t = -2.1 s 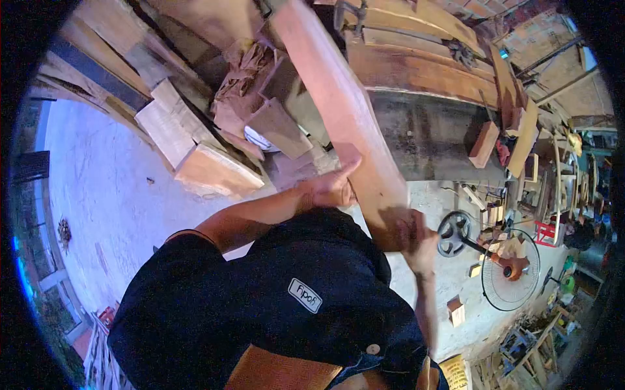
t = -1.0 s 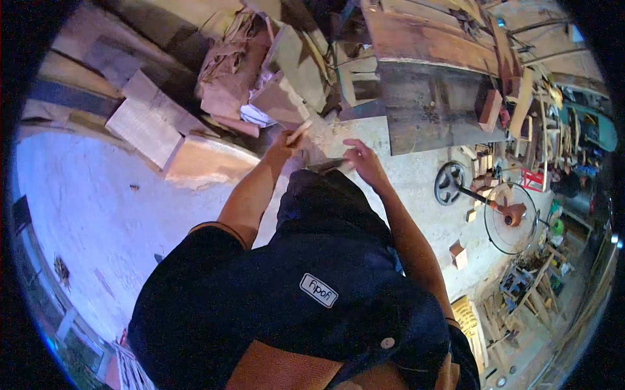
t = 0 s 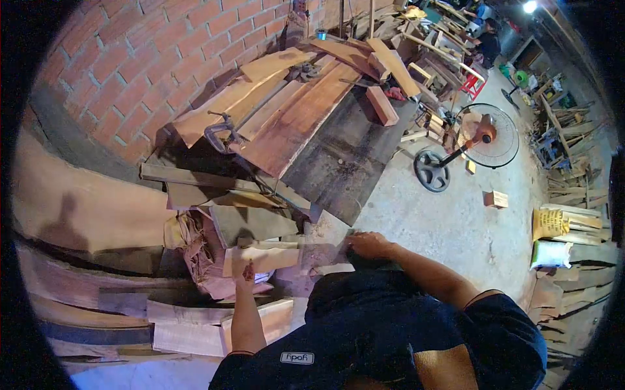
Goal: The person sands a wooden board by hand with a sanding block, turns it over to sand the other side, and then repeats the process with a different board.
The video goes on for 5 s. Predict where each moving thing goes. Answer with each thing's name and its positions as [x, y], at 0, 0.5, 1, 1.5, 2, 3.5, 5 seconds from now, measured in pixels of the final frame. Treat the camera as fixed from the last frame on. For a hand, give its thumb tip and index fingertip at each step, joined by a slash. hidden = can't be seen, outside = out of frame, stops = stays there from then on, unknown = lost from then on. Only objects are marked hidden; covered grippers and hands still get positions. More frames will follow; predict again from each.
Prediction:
narrow yellow rectangular board: [394, 66] [394, 66] [392, 61] [393, 62] [337, 127] [359, 153] [356, 160]
reddish sanding block: [382, 106] [382, 106] [382, 106] [382, 106] [382, 106] [384, 110] [348, 113]
left hand: [234, 263]/[237, 259] [282, 274]/[283, 274] [338, 229]/[324, 229] [325, 232]/[310, 230] [267, 204]/[257, 201] [360, 174]/[352, 173] [358, 194]/[342, 170]
right hand: [353, 247]/[349, 244] [398, 182]/[395, 182] [402, 87]/[417, 76] [403, 87]/[411, 86] [359, 166]/[364, 138] [382, 118]/[392, 100] [342, 117]/[345, 100]

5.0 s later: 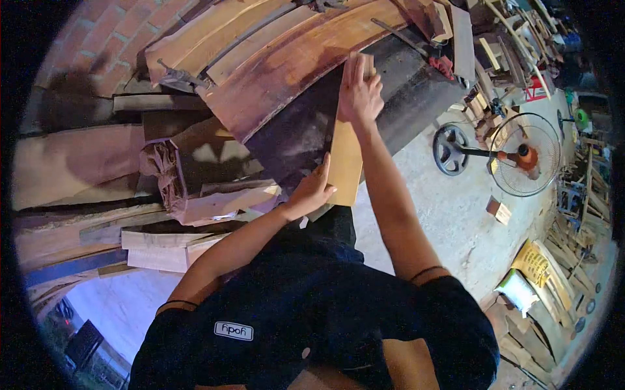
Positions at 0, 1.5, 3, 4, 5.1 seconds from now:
narrow yellow rectangular board: [348, 146] [372, 88] [318, 164] [318, 163] [316, 169]
reddish sanding block: [358, 80] [409, 99] [407, 113] stops
left hand: [334, 189]/[325, 153] [343, 131]/[336, 99] [298, 213]/[298, 192] [301, 215]/[295, 184] [306, 209]/[300, 182]
right hand: [350, 81]/[364, 58] [395, 103]/[415, 81] [308, 217]/[333, 192] [305, 230]/[334, 201] [309, 238]/[336, 206]

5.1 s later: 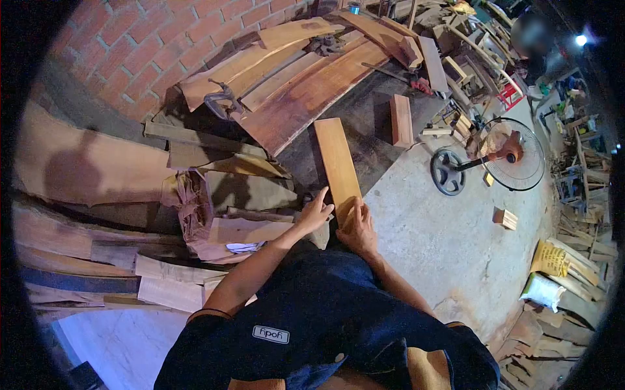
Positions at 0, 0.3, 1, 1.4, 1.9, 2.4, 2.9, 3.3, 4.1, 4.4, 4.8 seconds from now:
left hand: [333, 207]/[325, 186] [333, 208]/[325, 185] [341, 193]/[335, 186] [347, 191]/[345, 190] [344, 187]/[343, 187] stops

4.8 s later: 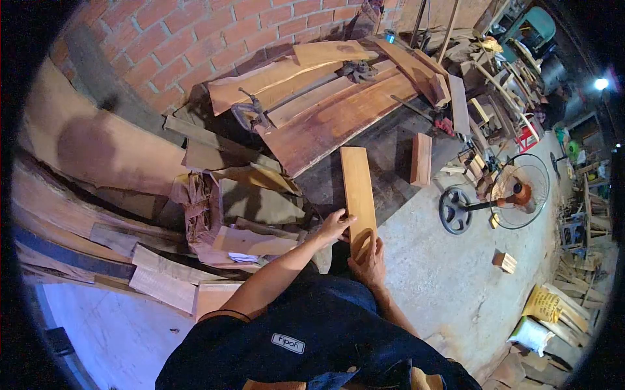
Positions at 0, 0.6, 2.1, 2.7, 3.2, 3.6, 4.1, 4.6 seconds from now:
narrow yellow rectangular board: [359, 200] [359, 200] [378, 208] [384, 210] [369, 203] stops
left hand: [356, 217]/[354, 215] [356, 217]/[352, 216] [382, 216]/[379, 217] [386, 220]/[381, 218] [368, 212]/[356, 210] [372, 217]/[353, 194] [366, 218]/[347, 195] [364, 219]/[346, 190]
right hand: [351, 261]/[375, 231] [351, 261]/[375, 232] [388, 247]/[385, 242] [400, 253]/[396, 246] [388, 254]/[386, 242] [388, 252]/[385, 241] [385, 251]/[382, 243] [384, 246]/[381, 242]

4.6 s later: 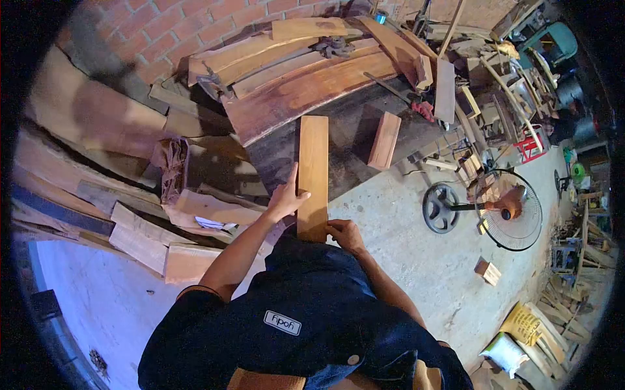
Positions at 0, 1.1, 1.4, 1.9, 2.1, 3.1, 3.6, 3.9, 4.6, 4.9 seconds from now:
narrow yellow rectangular board: [313, 177] [330, 144] [331, 142] [335, 141] [335, 159] [307, 135] [300, 111] [310, 104] [329, 99] [320, 101]
left hand: [307, 195]/[293, 163] [323, 194]/[317, 160] [317, 188]/[317, 160] [318, 185]/[317, 157] [315, 184]/[315, 156] [241, 175]/[242, 163] [182, 75]/[180, 69] [259, 27]/[263, 10] [290, 34]/[295, 11] [287, 24]/[288, 18]
right hand: [328, 228]/[327, 223] [326, 178]/[348, 158] [325, 179]/[347, 157] [324, 175]/[349, 153] [325, 182]/[350, 160] [319, 168]/[345, 149] [318, 165]/[344, 146] stops

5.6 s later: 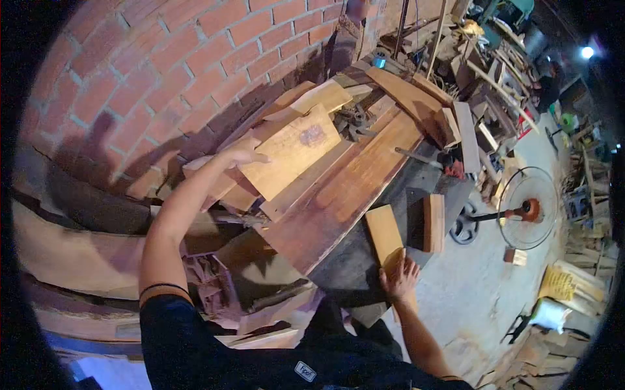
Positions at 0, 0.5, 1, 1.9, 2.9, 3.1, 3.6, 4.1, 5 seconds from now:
narrow yellow rectangular board: [389, 252] [389, 252] [387, 254] [326, 174] [294, 141] stops
short wide board with dark knot: [290, 152] [262, 137] stops
long live-edge wood slab: [269, 130] [251, 143] [246, 150] [117, 140] [198, 150] [323, 215] [383, 315] [408, 289] [406, 273]
left hand: [268, 160]/[265, 154] [184, 164]/[174, 154] [195, 176]/[199, 177] [105, 267]/[92, 250] [115, 287]/[120, 272] [153, 283]/[163, 262] [303, 307]/[305, 295] [384, 226]/[378, 200] [405, 277]/[407, 273]
right hand: [384, 270]/[406, 250] [382, 270]/[405, 250] [382, 268]/[404, 249] [312, 159]/[338, 152] [320, 183]/[330, 168] [469, 224]/[458, 211] [501, 288]/[507, 277] [459, 320]/[459, 328] [442, 317]/[461, 300]

